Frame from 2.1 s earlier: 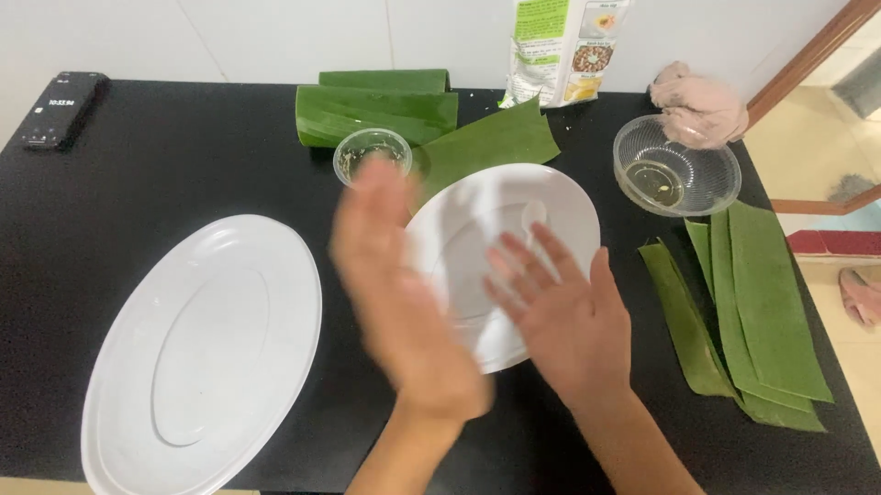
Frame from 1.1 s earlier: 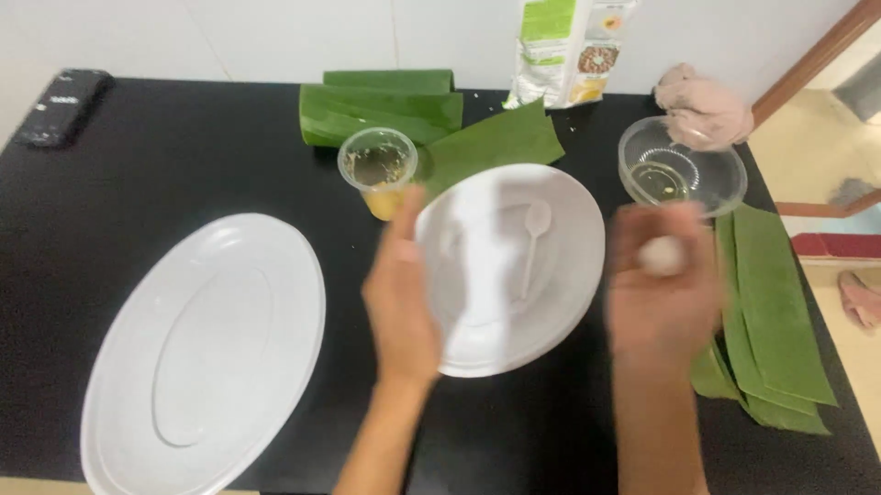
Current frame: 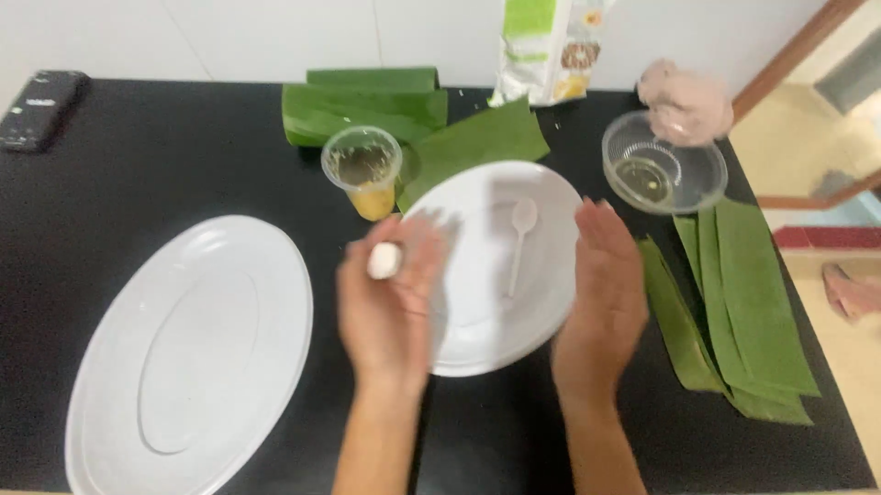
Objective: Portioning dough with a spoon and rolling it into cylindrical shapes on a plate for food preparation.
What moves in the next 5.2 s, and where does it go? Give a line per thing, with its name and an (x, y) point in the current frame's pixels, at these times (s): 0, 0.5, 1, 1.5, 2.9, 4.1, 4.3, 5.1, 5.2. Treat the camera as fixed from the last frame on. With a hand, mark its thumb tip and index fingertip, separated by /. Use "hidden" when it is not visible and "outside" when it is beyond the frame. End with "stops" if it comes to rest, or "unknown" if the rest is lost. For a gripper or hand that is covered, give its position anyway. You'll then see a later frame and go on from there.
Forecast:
white dough piece: (384, 260) (662, 282) (270, 279) (538, 328) (468, 259) hidden hidden hidden hidden
white plastic spoon: (519, 241) (519, 241) (519, 241) (519, 241) (512, 226) (497, 231) stops
left hand: (356, 244)/(387, 229) (303, 248)/(315, 195) (293, 248)/(308, 226) (474, 286)/(474, 254) (463, 269)/(469, 238) (442, 303)/(421, 260) stops
right hand: (581, 262)/(590, 214) (704, 243)/(689, 242) (604, 255)/(581, 224) (674, 257)/(663, 241) (525, 251)/(530, 227) (390, 232)/(406, 179) (394, 246)/(405, 191) (397, 218)/(405, 172) (398, 218)/(405, 178)

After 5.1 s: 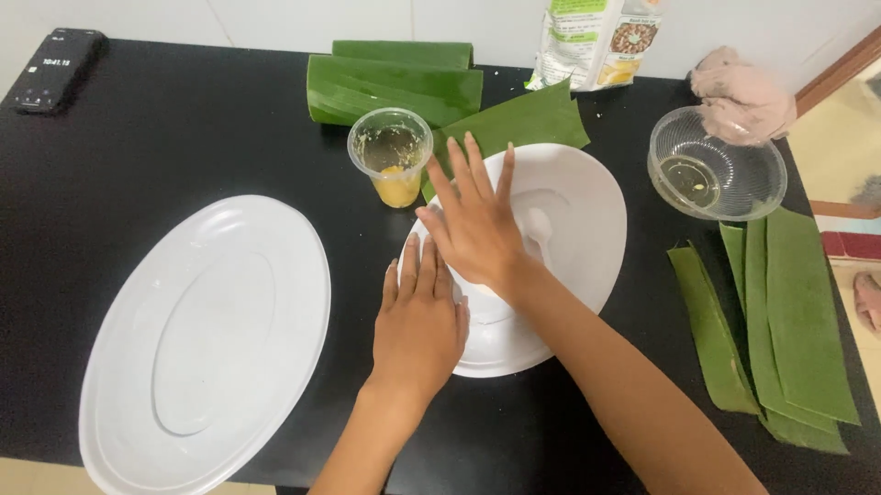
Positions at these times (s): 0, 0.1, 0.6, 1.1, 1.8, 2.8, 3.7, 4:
white plastic spoon: (542, 241) (542, 241) (542, 241) (542, 241) (542, 241) (551, 213) (496, 237) (526, 195)
white oval plate: (511, 260) (510, 260) (510, 254) (510, 258) (511, 260) (511, 263) (530, 284) (529, 284)
left hand: (459, 301)/(438, 258) (459, 301)/(439, 258) (458, 303)/(437, 256) (458, 302)/(437, 258) (456, 303)/(437, 256) (445, 298)/(437, 256) (441, 276)/(458, 247) (440, 273)/(456, 245)
right hand: (416, 207)/(427, 157) (417, 207)/(426, 163) (418, 232)/(423, 178) (434, 236)/(433, 184) (427, 199)/(445, 148) (560, 236)/(562, 218) (515, 240)/(513, 230) (557, 202)/(553, 195)

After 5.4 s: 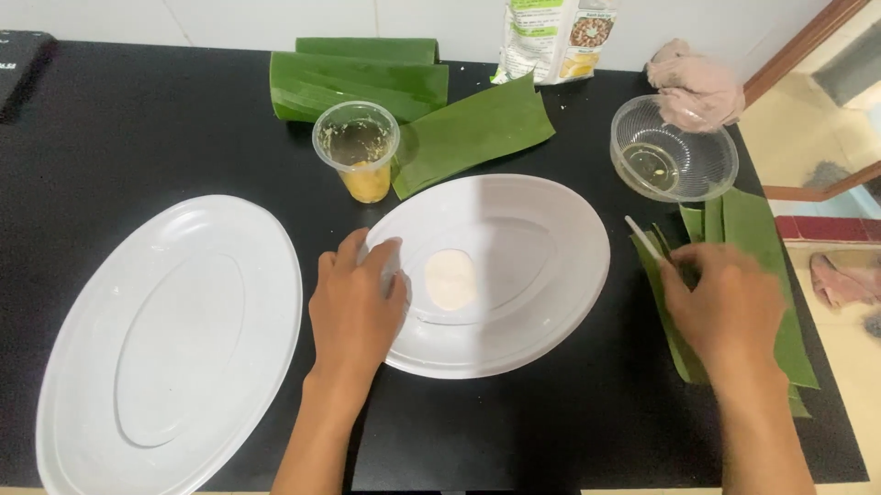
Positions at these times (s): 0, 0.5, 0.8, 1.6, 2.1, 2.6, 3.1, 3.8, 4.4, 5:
white dough piece: (450, 279) hidden hidden (465, 281) (477, 271) (473, 281) (476, 283) (475, 282) (483, 279) (483, 281)
white plastic spoon: (651, 247) (664, 281) stops
white oval plate: (483, 275) (513, 271) stops
left hand: (392, 278)/(394, 242) (425, 269)/(399, 231) stops
right hand: (670, 263)/(673, 260) (397, 215)/(417, 158) (401, 227)/(419, 172) (448, 226)/(445, 178) (483, 190)/(462, 163) (442, 207)/(452, 167) (418, 197)/(422, 148) (443, 185)/(428, 154) (479, 175)/(464, 145) (445, 182)/(444, 142)

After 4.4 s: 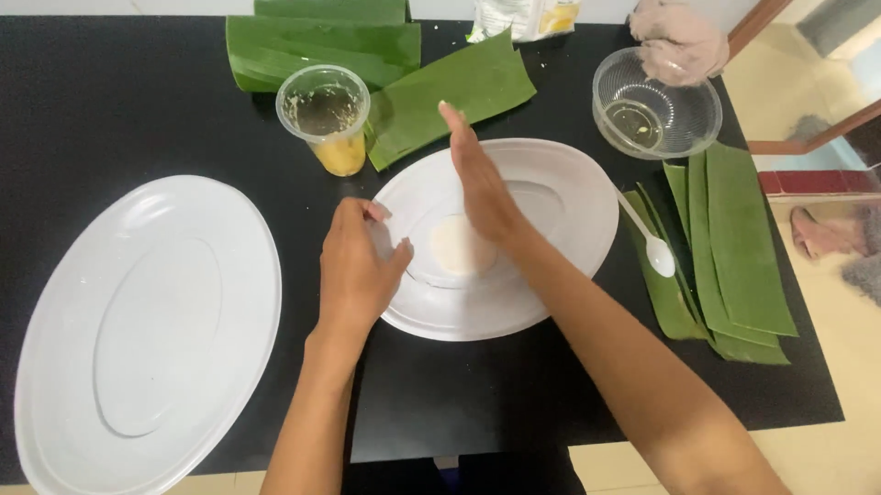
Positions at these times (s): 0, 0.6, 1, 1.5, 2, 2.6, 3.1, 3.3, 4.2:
right hand: (456, 138)/(440, 107) (422, 148)/(419, 105) (460, 120)/(441, 95) (414, 155)/(411, 110) (399, 196)/(400, 142) (391, 202)/(398, 138) (394, 235)/(391, 172) (436, 187)/(422, 143) (387, 204)/(382, 140)

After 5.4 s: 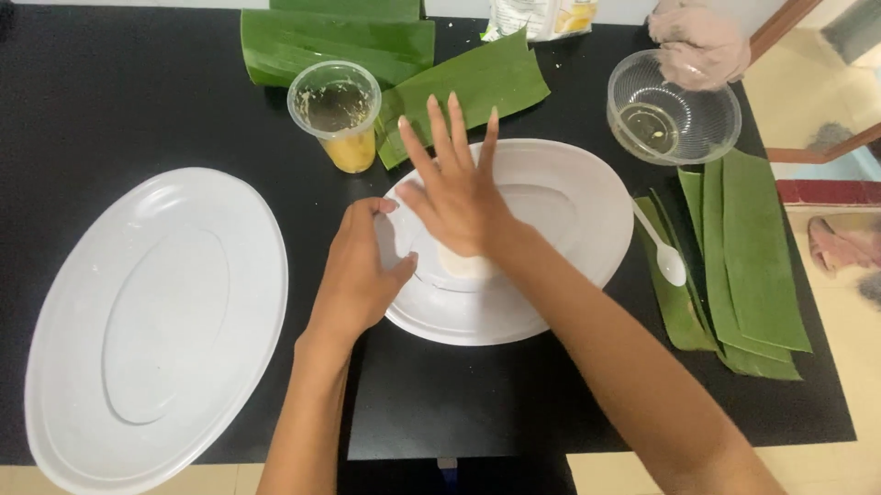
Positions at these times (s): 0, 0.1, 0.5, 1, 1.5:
left hand: (410, 253)/(389, 208) (410, 253)/(387, 204) (410, 254)/(383, 202) (410, 253)/(383, 202) (385, 242)/(355, 189)
right hand: (398, 182)/(400, 118) (390, 193)/(392, 128) (436, 129)/(439, 81) (444, 120)/(436, 82) (522, 142)/(521, 103)

